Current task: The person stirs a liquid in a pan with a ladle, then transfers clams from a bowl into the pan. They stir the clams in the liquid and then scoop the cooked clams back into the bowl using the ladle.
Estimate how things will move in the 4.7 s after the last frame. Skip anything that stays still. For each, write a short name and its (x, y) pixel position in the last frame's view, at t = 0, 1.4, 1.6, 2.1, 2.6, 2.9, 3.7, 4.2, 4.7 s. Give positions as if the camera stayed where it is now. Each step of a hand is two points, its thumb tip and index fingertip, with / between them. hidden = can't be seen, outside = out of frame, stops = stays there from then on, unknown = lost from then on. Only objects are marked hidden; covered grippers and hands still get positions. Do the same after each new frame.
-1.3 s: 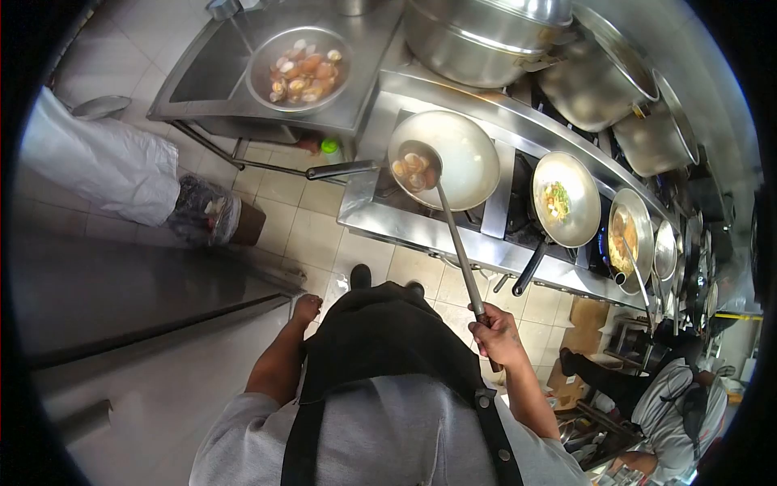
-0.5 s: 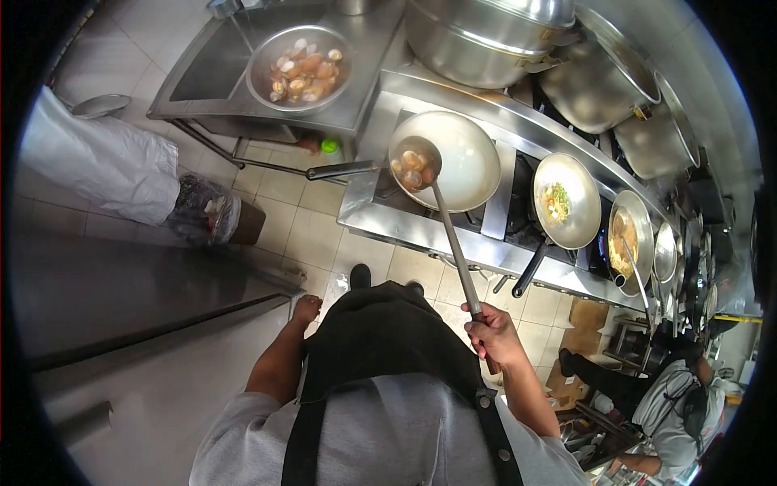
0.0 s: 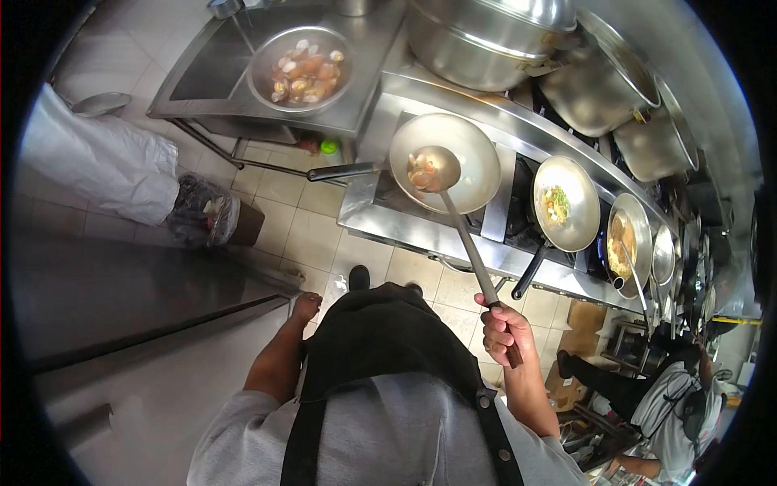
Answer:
long-handled metal ladle: (461, 231) (411, 106) (469, 180) (486, 218) (467, 217) (455, 215) (450, 226) (446, 230) (444, 230)
left hand: (320, 297)/(321, 299) (314, 317)/(312, 312) (315, 310)/(314, 304) (319, 292)/(319, 294) stops
right hand: (497, 306)/(481, 295) (450, 223)/(446, 212) (486, 281)/(487, 280) (488, 291)/(490, 293) (476, 287)/(472, 281) (473, 285)/(465, 277) (466, 312)/(460, 300) (459, 327)/(458, 326) (459, 331)/(461, 332)

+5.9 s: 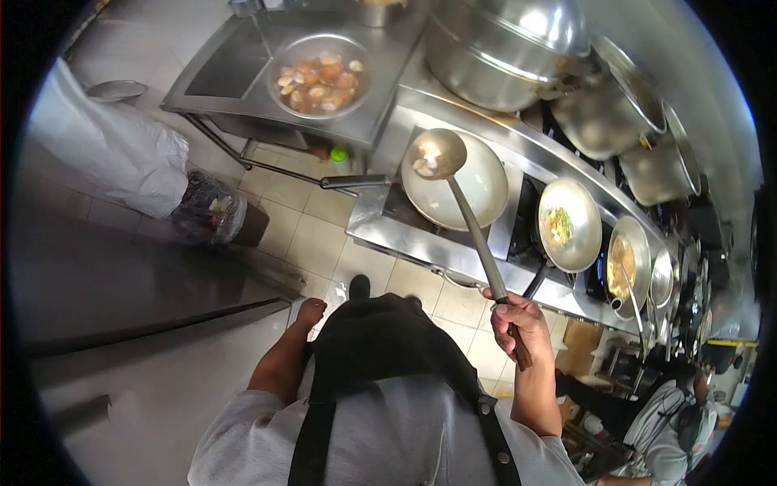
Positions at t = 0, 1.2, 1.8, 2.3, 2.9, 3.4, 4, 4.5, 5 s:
long-handled metal ladle: (472, 222) (498, 208) (497, 246) (476, 242) (466, 241) (463, 245) (455, 243) (454, 245) (446, 195)
right hand: (499, 306)/(487, 292) (504, 297)/(503, 288) (501, 312)/(502, 315) (492, 310)/(486, 303) (488, 316)/(480, 306) (479, 332)/(474, 326) (470, 342)/(468, 334) (470, 346)/(468, 336) (482, 297)/(472, 283)

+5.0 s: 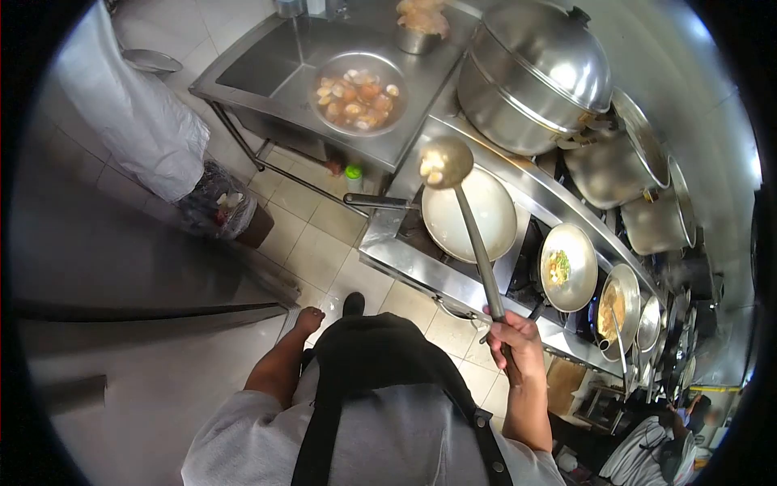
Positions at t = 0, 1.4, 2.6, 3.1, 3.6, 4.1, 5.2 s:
long-handled metal ladle: (472, 228) (501, 263) hidden (477, 258) (478, 268) (473, 270) (470, 275)
right hand: (494, 324)/(485, 311) (496, 327)/(496, 325) unknown

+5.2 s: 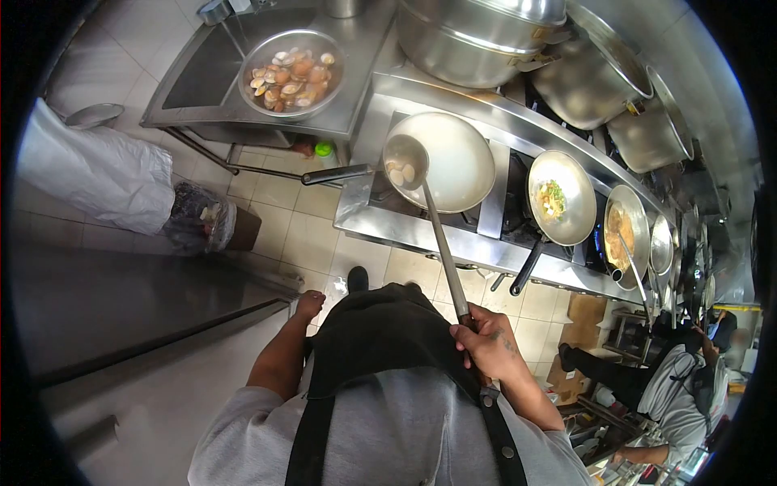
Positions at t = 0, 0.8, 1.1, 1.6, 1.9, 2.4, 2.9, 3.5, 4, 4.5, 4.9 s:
long-handled metal ladle: (438, 228) (408, 171) (334, 119) (461, 170) (487, 213) (481, 222) (458, 210) (442, 207) (436, 221) (432, 223) (430, 227)
left hand: (325, 295)/(324, 294) (320, 302)/(320, 301) (314, 306)/(314, 306) (314, 312)/(313, 307) (317, 288)/(316, 289) (319, 292)/(318, 293) (319, 294)/(319, 299) (314, 287)/(313, 294) stops
right hand: (454, 324)/(455, 326) (447, 261)/(437, 251) (376, 197)/(382, 192) (494, 264)/(482, 247) (495, 297)/(492, 291) (488, 290)/(488, 293) (481, 274)/(472, 267) (472, 275)/(462, 267) (456, 304)/(451, 293) (447, 317)/(448, 319) (445, 322)/(446, 323)

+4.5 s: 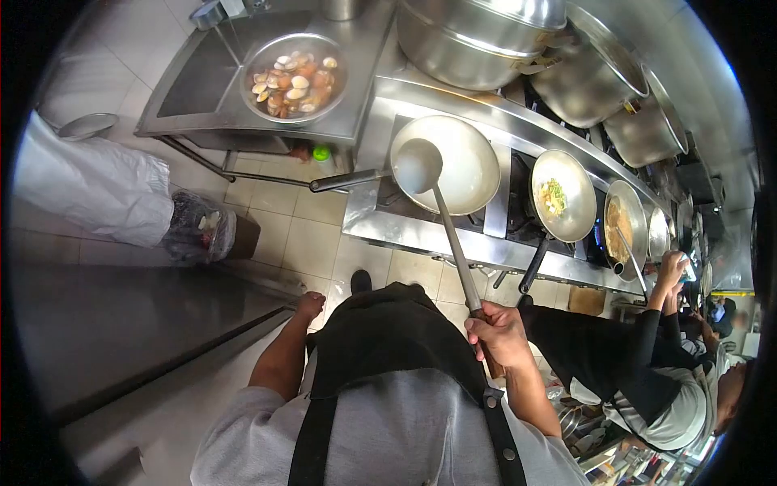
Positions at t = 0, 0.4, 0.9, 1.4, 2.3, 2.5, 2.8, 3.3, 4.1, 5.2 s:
long-handled metal ladle: (449, 228) (448, 233) (451, 234) (466, 239) (356, 94) (381, 99) (469, 158) (483, 214) (482, 235) (464, 198)
left hand: (324, 292)/(323, 298) (324, 294)/(323, 299) (328, 297)/(326, 298) (331, 299)/(330, 300) (323, 314)/(323, 312) (320, 322)/(320, 319) (322, 305)/(323, 309) (324, 296)/(323, 304) (340, 297)/(337, 295) (428, 252)/(440, 252)
right hand: (468, 319)/(469, 321) (467, 325)/(467, 326) (473, 329)/(471, 326) (494, 321)/(488, 317) (415, 195)/(419, 168) (425, 200)/(423, 173) (488, 250)/(483, 241) (491, 283)/(493, 287) (506, 303)/(497, 294) (483, 285)/(494, 262)

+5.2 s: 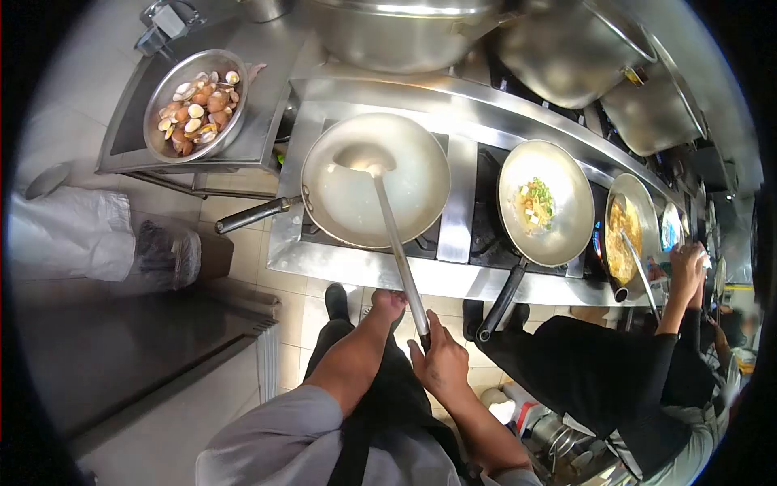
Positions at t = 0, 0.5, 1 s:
long-handled metal ladle: (391, 225) (421, 212) (413, 236)
left hand: (383, 276)/(398, 275) (387, 274)/(392, 271) (365, 309)/(361, 309)
right hand: (416, 341)/(433, 310) (435, 349)/(440, 326) (438, 377)/(431, 350)

